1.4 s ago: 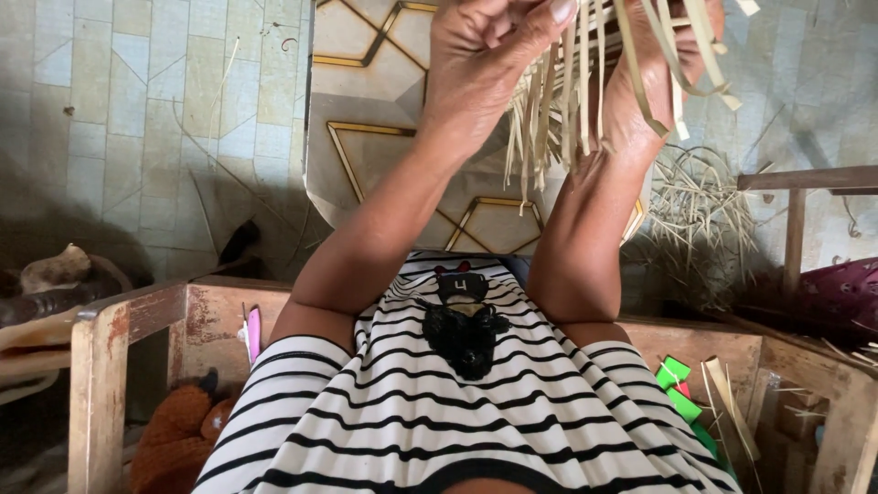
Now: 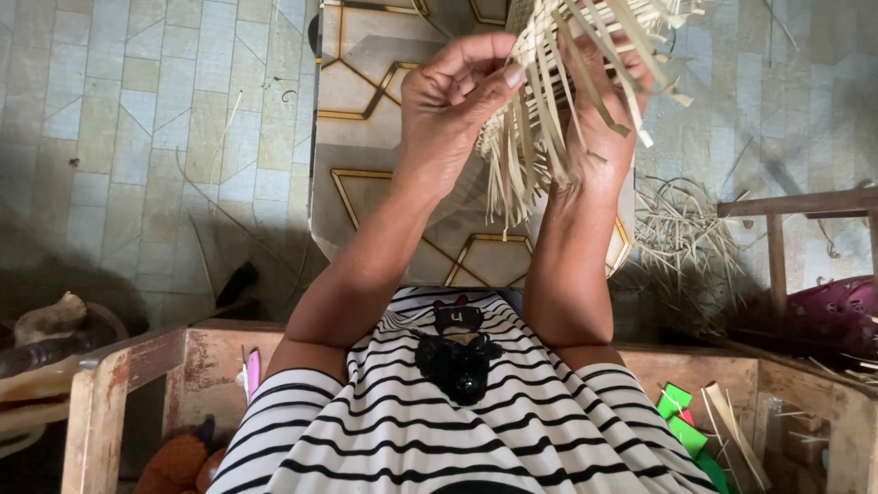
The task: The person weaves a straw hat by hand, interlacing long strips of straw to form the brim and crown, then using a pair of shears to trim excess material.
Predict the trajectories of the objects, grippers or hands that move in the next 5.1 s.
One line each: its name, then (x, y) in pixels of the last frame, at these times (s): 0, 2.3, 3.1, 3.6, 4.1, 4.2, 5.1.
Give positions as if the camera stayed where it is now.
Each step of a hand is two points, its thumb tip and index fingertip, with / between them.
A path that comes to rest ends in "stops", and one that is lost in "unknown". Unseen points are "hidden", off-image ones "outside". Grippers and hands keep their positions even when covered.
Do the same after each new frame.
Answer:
partly woven straw hat: (569, 69) (484, 79) (524, 47) (529, 31) (498, 67) (516, 68) (527, 73)
left hand: (516, 77)/(514, 44) (428, 46)/(422, 20) (493, 63)/(475, 11) outside (439, 44)/(482, 57) (361, 54)/(469, 44) (490, 100)/(479, 78)
right hand: (585, 40)/(584, 37) (481, 63)/(491, 54) (549, 85)/(550, 54) (539, 69)/(584, 27) (513, 74)/(560, 64) (564, 66)/(570, 41) (586, 83)/(587, 51)

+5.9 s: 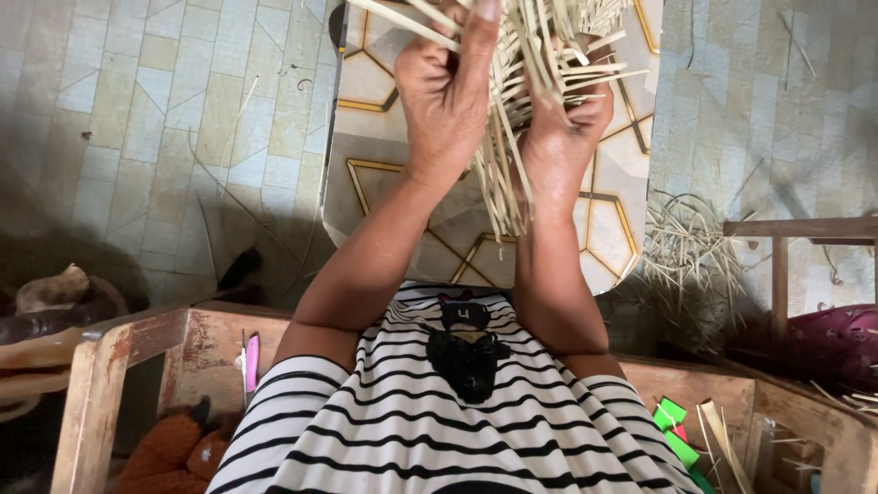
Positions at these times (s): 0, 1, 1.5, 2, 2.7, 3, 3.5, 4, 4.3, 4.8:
partly woven straw hat: (532, 62) (543, 40) (531, 62) (535, 63) (541, 63) (548, 64) (540, 71) (538, 67) (526, 52) (535, 54)
left hand: (503, 25)/(500, 74) (507, 80)/(489, 65) (497, 64)/(493, 39) (495, 71)/(504, 65) (503, 78)/(506, 104) (511, 79)/(507, 111) (509, 84)/(513, 109) (504, 94)/(510, 107) (497, 45)/(484, 50) (508, 34)/(493, 84)
right hand: (528, 73)/(549, 59) (527, 85)/(563, 62) (529, 84)/(563, 62) (525, 100)/(564, 93) (530, 87)/(573, 61) (529, 84)/(556, 62) (552, 90)/(571, 104) (527, 84)/(555, 70) (496, 83)/(522, 58) (513, 74)/(524, 50)

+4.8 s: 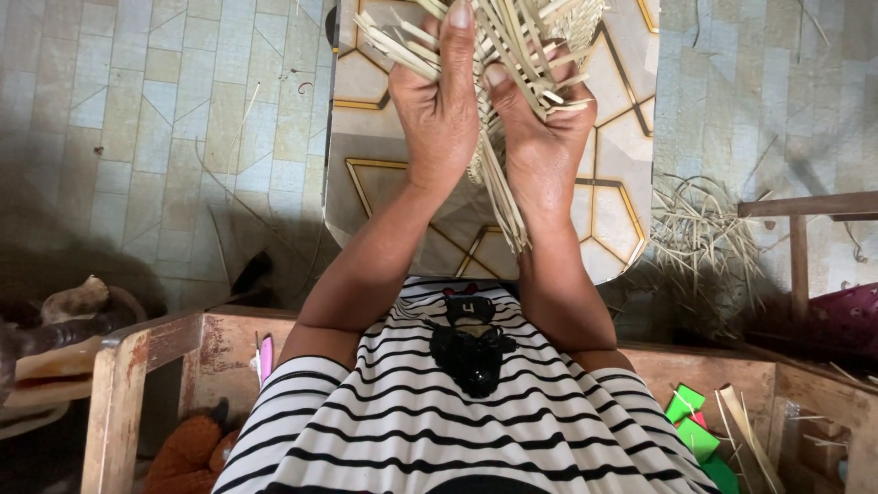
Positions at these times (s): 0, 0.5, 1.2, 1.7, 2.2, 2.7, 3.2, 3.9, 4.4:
partly woven straw hat: (510, 48) (502, 60) (517, 62) (521, 65) (521, 66) (526, 66) (527, 70) (522, 68) (539, 62)
left hand: (480, 30)/(471, 81) (469, 40)/(457, 114) (482, 51)/(472, 126) (495, 55)/(481, 126) (493, 60)/(483, 130) (496, 57)/(487, 119) (499, 54)/(489, 110) (513, 72)/(509, 88) (512, 96)/(494, 73)
right hand: (491, 70)/(500, 44) (506, 70)/(542, 44) (515, 71)/(535, 49) (528, 56)/(556, 35) (517, 86)/(543, 54) (531, 90)/(569, 53) (532, 87)/(573, 68) (529, 54)/(552, 44) (544, 39)/(586, 14)

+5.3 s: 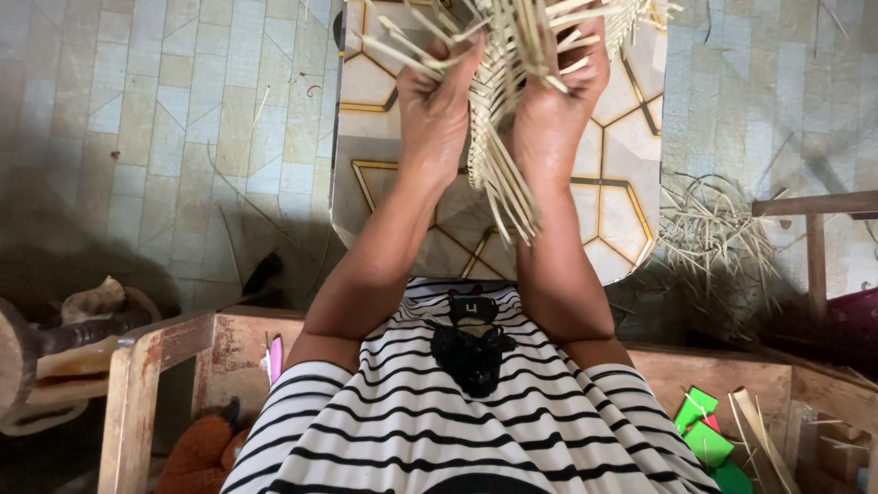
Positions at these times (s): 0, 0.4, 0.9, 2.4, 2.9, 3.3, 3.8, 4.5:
partly woven straw hat: (514, 55) (532, 57) (508, 52) (525, 61) (518, 59) (541, 56) (533, 66) (536, 64)
left hand: (477, 47)/(487, 60) (494, 82)/(487, 80) (472, 20)/(472, 86) (499, 40)/(503, 82) (465, 60)/(479, 104) (524, 85)/(499, 42) (497, 72)/(499, 54) (506, 53)/(510, 40)
right hand: (523, 43)/(558, 15) (525, 49)/(543, 46) (508, 59)/(543, 50) (528, 64)/(567, 24) (532, 51)/(525, 34) (544, 33)/(552, 31) (550, 38)/(572, 21) (542, 55)/(584, 38)

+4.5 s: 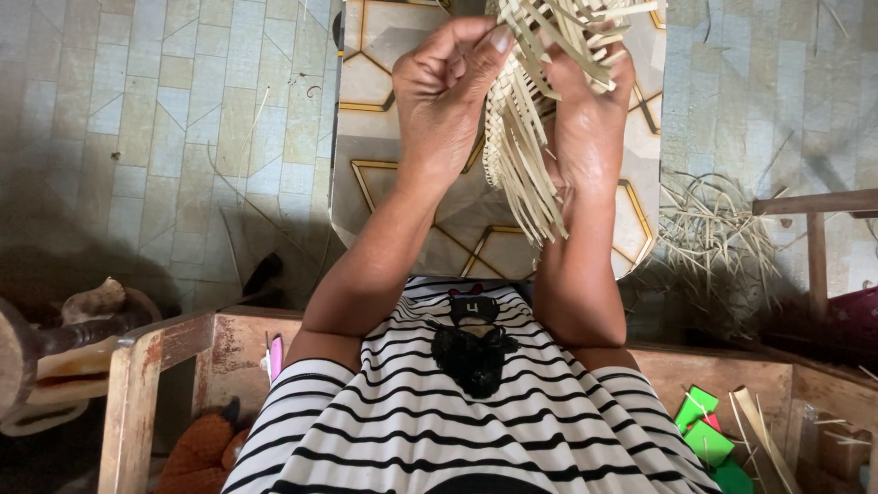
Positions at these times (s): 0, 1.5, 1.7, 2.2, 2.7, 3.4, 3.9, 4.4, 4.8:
partly woven straw hat: (538, 58) (509, 48) (504, 44) (491, 51) (506, 57) (506, 65) (517, 62) (522, 71) (520, 70)
left hand: (508, 46)/(511, 33) (453, 48)/(433, 8) outside/(438, 51) (456, 54)/(454, 64) (477, 97)/(472, 72) (481, 100)/(474, 81) (474, 82)/(472, 72) (471, 53)/(474, 93) (483, 91)/(486, 86)
right hand: (544, 49)/(586, 31) (485, 65)/(495, 60) (475, 73)/(488, 56) (476, 67)/(482, 64) (491, 80)/(524, 54) (496, 79)/(522, 54) (513, 64)/(532, 41) (533, 82)/(570, 84) (531, 61)/(554, 36)

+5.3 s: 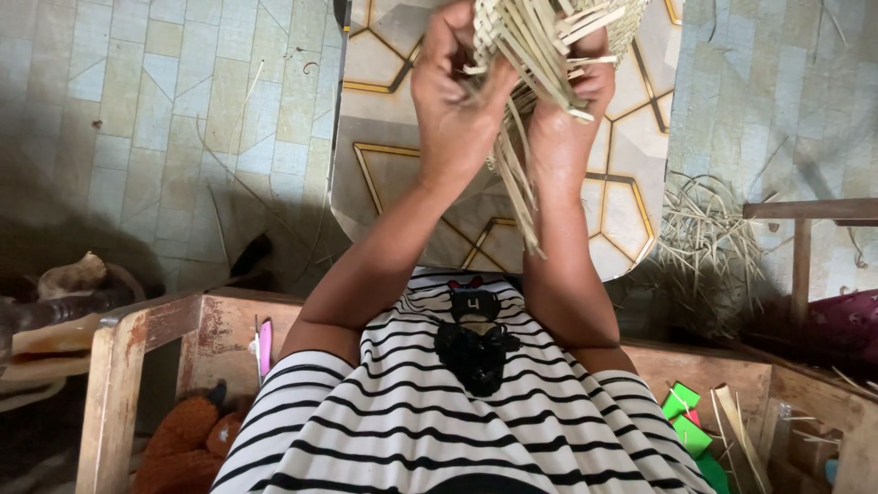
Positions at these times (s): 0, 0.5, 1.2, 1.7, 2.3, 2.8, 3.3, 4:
partly woven straw hat: (535, 48) (538, 43) (538, 51) (550, 61) (529, 50) (516, 28) (517, 41) (533, 49)
left hand: (514, 45)/(498, 29) (492, 12)/(484, 68) (493, 32)/(488, 95) (499, 82)/(508, 65) (492, 86)/(461, 33) (490, 9)/outside (512, 29)/outside (533, 44)/(519, 4)
right hand: (536, 62)/(556, 79) (522, 48)/(549, 78) (542, 57)/(567, 88) (555, 49)/(598, 76) (504, 54)/(508, 37) (503, 47)/(509, 50) (504, 38)/(504, 33) (528, 30)/(534, 15)

